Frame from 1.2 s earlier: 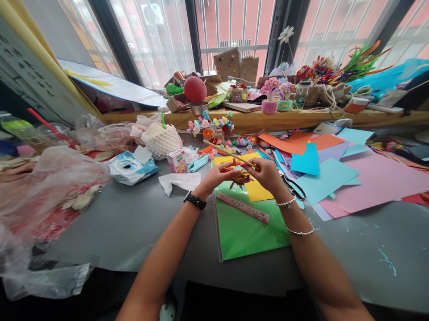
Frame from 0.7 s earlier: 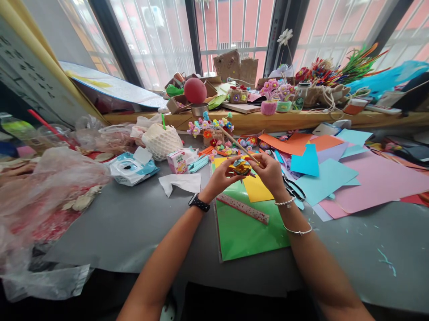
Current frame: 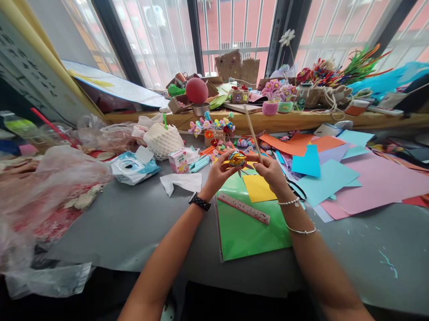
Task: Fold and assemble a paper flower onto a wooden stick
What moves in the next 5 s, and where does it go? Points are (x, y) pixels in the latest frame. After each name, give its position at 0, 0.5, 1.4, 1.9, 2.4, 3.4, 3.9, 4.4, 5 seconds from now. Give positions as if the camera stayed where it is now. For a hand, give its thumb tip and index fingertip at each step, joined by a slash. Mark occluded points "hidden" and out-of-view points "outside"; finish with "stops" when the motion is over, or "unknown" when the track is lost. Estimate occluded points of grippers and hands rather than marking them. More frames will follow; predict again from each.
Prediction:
multicolored folded paper flower: (237, 161) (235, 164) (236, 168) (235, 169) (234, 169) (232, 169) (233, 168) (233, 165) (230, 162)
wooden stick: (253, 134) (232, 151) (247, 145) (250, 143) (242, 146) (238, 149) (236, 151) (236, 156) (230, 158)
left hand: (241, 169)/(237, 149) (240, 169)/(236, 153) (239, 172)/(238, 155) (238, 172)/(237, 157) (241, 177)/(236, 157) (238, 176)/(234, 159) (240, 176)/(235, 161) (237, 170)/(228, 158) (231, 166)/(223, 157)
right hand: (255, 165)/(245, 155) (249, 169)/(239, 166) (253, 169)/(240, 162) (251, 172)/(239, 163) (248, 170)/(237, 162) (246, 173)/(236, 171) (244, 167)/(239, 165) (244, 165)/(243, 169) (241, 167)/(241, 170)

